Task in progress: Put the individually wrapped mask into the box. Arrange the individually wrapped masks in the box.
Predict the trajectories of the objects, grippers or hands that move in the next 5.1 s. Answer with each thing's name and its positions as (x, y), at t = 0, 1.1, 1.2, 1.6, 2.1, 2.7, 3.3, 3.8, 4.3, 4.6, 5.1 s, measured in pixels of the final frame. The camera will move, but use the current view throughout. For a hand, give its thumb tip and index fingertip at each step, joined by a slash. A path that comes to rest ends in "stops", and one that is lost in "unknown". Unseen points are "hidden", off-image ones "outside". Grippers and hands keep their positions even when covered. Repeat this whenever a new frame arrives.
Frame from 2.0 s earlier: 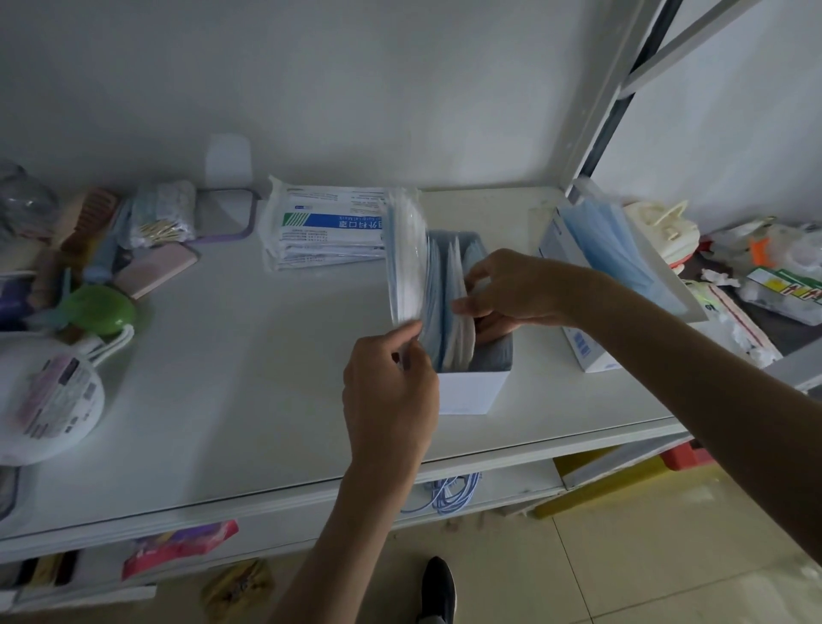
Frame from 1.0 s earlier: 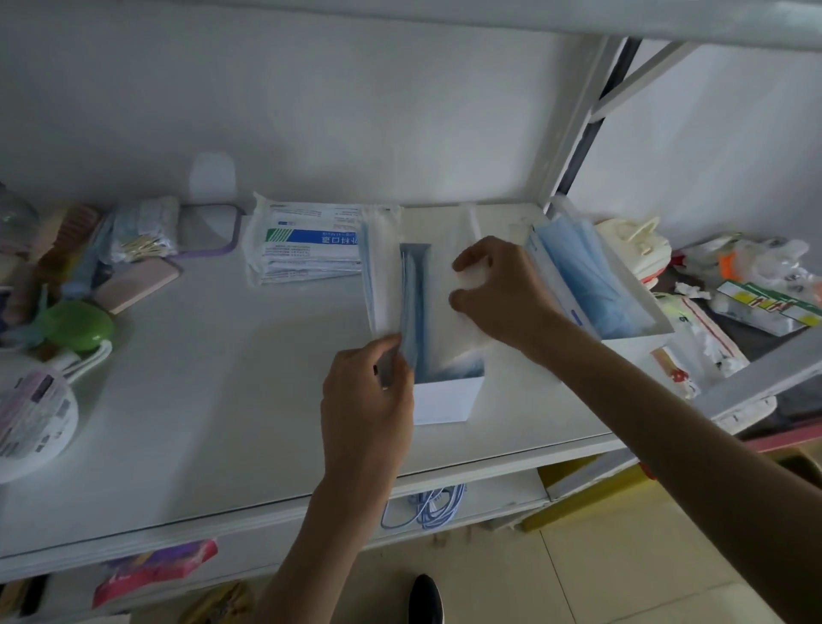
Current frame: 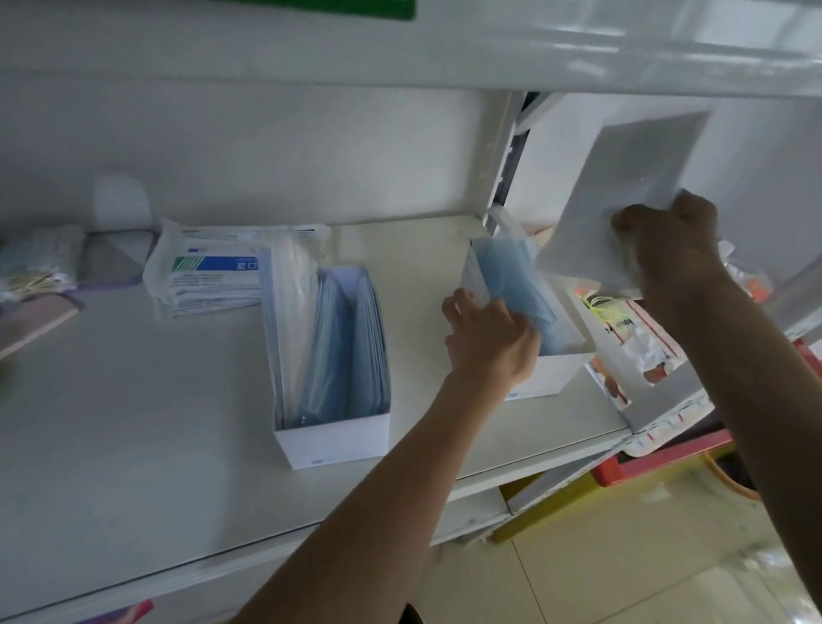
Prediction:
white cardboard box with white interior: (533, 337) (524, 349) (528, 350) (512, 345) (500, 342) (514, 348) (508, 346) (508, 347) (494, 341) stops
bunch of wrapped white masks: (623, 199) (643, 232) (646, 233) (644, 234) (628, 244) (626, 241) (649, 233) (649, 233) (643, 234) (635, 232) (628, 232)
bunch of wrapped blue masks: (518, 283) (518, 282) (521, 281) (511, 281) (514, 293) (518, 291) (509, 289) (511, 285) (491, 286) (493, 279) (490, 277)
left hand: (513, 316)/(502, 316) (523, 303)/(496, 302) (553, 317)/(506, 294) (525, 313)/(498, 282) (515, 305)/(501, 301) (505, 311)/(505, 304) (531, 336)/(488, 294) (503, 327)/(490, 328) (475, 297)/(479, 267) (508, 309)/(481, 334) (486, 295)/(471, 312)
right hand: (618, 222)/(614, 206) (638, 246)/(638, 226) (638, 244)/(641, 224) (637, 246)/(640, 226) (621, 258)/(620, 237) (619, 254)/(618, 235) (636, 248)/(640, 228) (639, 245)/(648, 224) (633, 249)/(638, 235) (628, 246)/(635, 228) (625, 243)/(632, 226)

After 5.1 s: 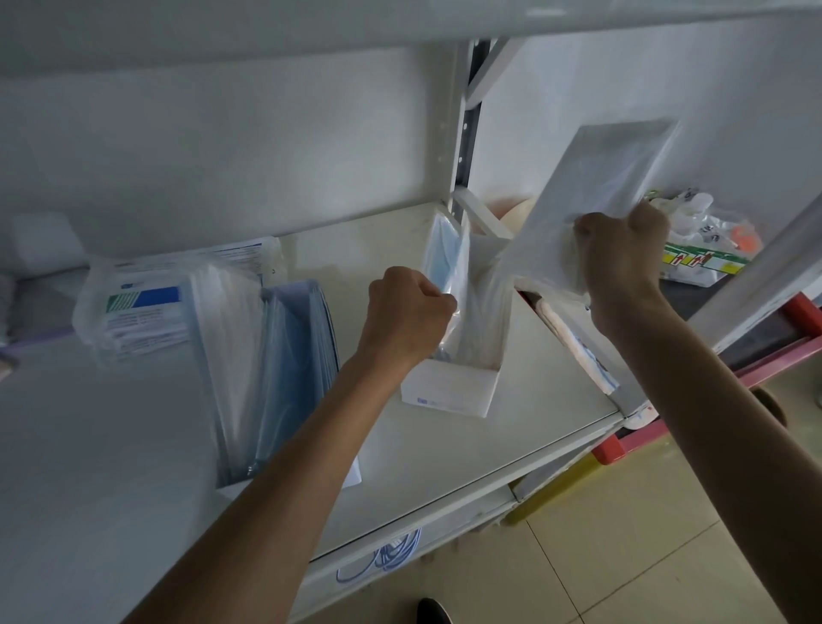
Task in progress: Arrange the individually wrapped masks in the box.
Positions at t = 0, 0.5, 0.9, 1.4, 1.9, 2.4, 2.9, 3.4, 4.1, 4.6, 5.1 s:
white cardboard box with blue interior: (283, 428) (283, 428) (283, 428) (283, 428) (283, 428) (283, 428) (253, 419) (232, 483) stops
bunch of wrapped white masks: (587, 207) (535, 225) (500, 252) (462, 299) stops
bunch of wrapped blue masks: (447, 274) (451, 274) (383, 262) (168, 285) (139, 364) (227, 340) (281, 351) (284, 403) (283, 415) stops
bunch of wrapped white masks: (230, 358) (230, 358) (230, 358) (230, 358) (230, 358) (230, 358) (230, 358) (198, 330) (231, 378) (231, 383) (258, 362)
left hand: (445, 295)/(432, 315) (446, 320)/(448, 283) (389, 274)/(380, 235) (223, 288)/(199, 231) (199, 364)/(172, 318) (252, 393)/(210, 303) (312, 380)/(307, 385) (225, 377)/(223, 399) (210, 372)/(225, 362) (216, 375)/(194, 368) (223, 371)/(231, 361)
right hand: (588, 218)/(593, 199) (543, 233)/(536, 240) (508, 247)/(515, 248) (443, 319)/(456, 306) (313, 364)/(302, 346) (302, 392)/(319, 371) (305, 335)/(315, 335) (275, 345)/(292, 305) (191, 333)/(235, 317) (193, 332)/(230, 268) (244, 324)/(245, 273)

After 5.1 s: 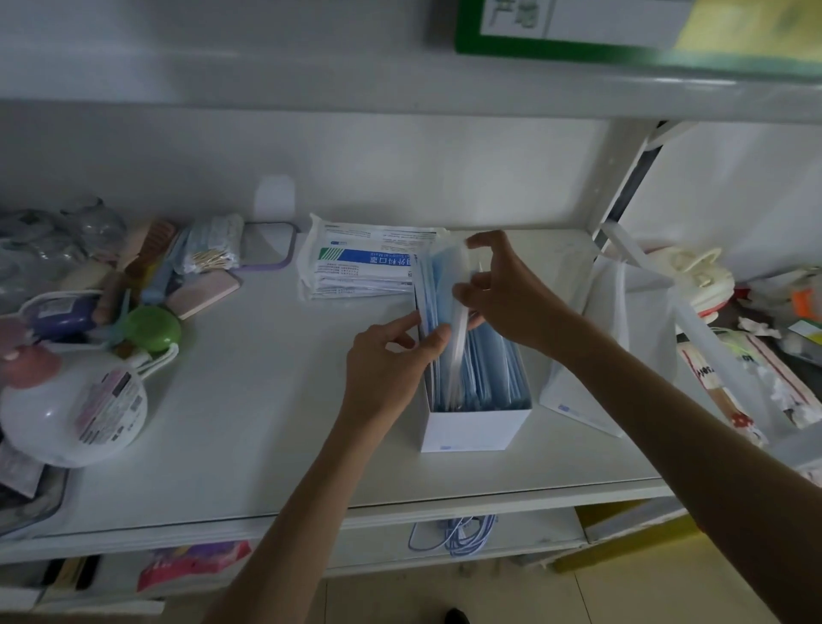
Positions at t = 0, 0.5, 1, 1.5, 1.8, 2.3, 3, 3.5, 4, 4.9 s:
thin bunch of wrapped white masks: hidden hidden hidden hidden (428, 329) (425, 326) (413, 322) (411, 326) (415, 311) (398, 331)
bunch of wrapped white masks: (453, 322) (456, 318) (472, 308) (492, 338) (501, 345) (496, 351) (502, 355) (503, 357) (505, 360) (474, 367)
left hand: (446, 318)/(441, 314) (415, 327)/(426, 344) (414, 303)/(422, 329) (435, 327)/(432, 348) (427, 335)/(426, 350) (436, 325)/(411, 310) (477, 356)/(426, 312) (476, 374)/(422, 316) (450, 356)/(432, 324) (394, 342)/(396, 321)
right hand: (456, 288)/(464, 249) (477, 291)/(465, 245) (480, 278)/(468, 242) (471, 297)/(476, 313) (494, 301)/(488, 317) (473, 312)/(487, 323) (447, 318)/(497, 317) (454, 327)/(480, 304) (466, 324)/(484, 315) (457, 309)/(461, 317)

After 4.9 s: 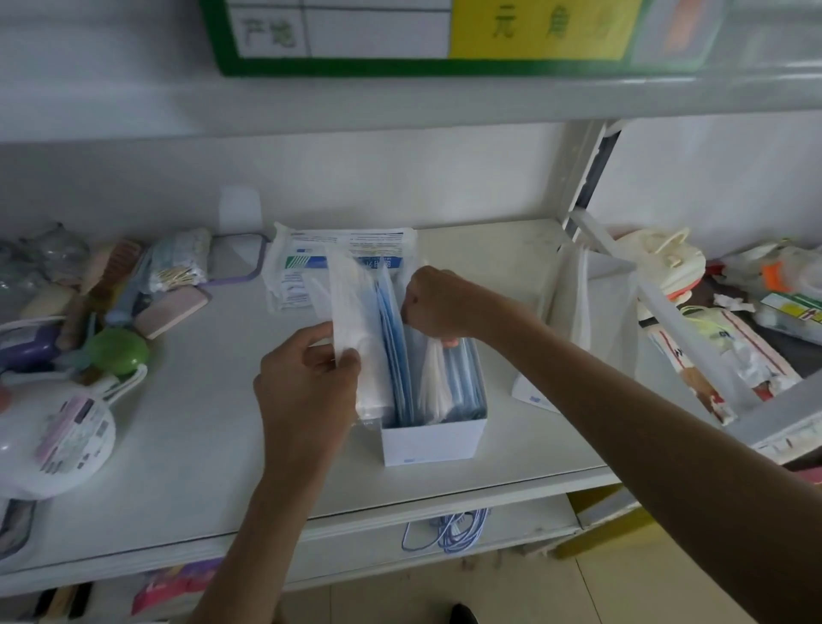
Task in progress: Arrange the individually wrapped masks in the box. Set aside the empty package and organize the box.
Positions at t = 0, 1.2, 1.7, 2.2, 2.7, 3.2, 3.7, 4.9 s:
white cardboard box with white interior: (581, 337) (598, 365) (601, 355) (580, 349) (574, 338) (574, 336) (576, 334) (568, 331)
thin bunch of wrapped white masks: (356, 337) (602, 258) (605, 272) (596, 274) (547, 284) (542, 282) (553, 287) (536, 295)
bunch of wrapped white masks: (434, 367) (422, 345) (422, 345) (422, 345) (422, 345) (422, 345) (422, 345) (419, 356)
left hand: (353, 348)/(353, 327) (561, 245)/(569, 188) (598, 300)/(587, 272) (595, 286)/(569, 248) (582, 301)/(543, 295) (578, 312)/(554, 288) (563, 303)/(523, 270) (385, 356)/(371, 346)
right hand: (420, 310)/(423, 317) (610, 319)/(618, 334) (614, 319)/(620, 334) (590, 320)/(630, 279) (599, 328)/(567, 307) (610, 337)/(602, 318) (567, 294)/(559, 318) (431, 351)/(441, 354)

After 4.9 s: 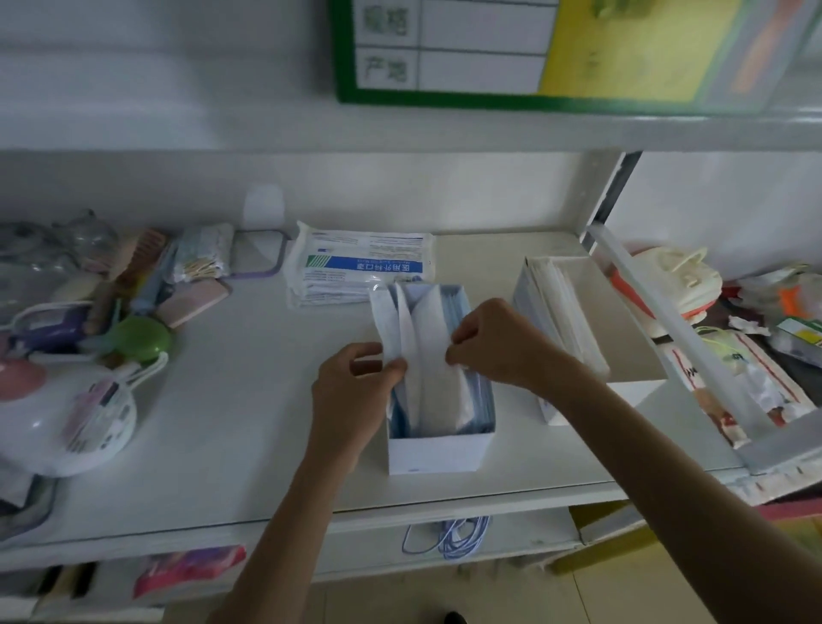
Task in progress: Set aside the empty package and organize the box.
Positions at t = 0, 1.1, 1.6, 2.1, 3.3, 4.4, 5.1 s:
white cardboard box with blue interior: (438, 409) (438, 409) (438, 409) (442, 408) (450, 400) (452, 392) (452, 392)
bunch of wrapped white masks: (437, 360) (442, 361) (431, 360) (632, 260) (584, 325) stops
blue-striped surgical mask packet: (362, 264) (362, 264) (362, 264) (362, 264) (362, 264) (350, 268) (367, 399)
blue-striped surgical mask packet: hidden hidden hidden hidden hidden (341, 294) (255, 386)
blue-striped surgical mask packet: hidden hidden hidden hidden hidden (346, 283) (322, 417)
left hand: (402, 358)/(389, 348) (423, 358)/(412, 354) (394, 356)/(399, 364) (432, 365)/(401, 371) (448, 345)/(394, 314) (334, 313)/(327, 325) (217, 380)/(211, 370)
right hand: (448, 356)/(457, 359) (429, 333)/(446, 346) (428, 340)/(443, 347) (645, 213)/(648, 215) (622, 276)/(640, 291) (318, 253)/(369, 255) (365, 371)/(374, 381)

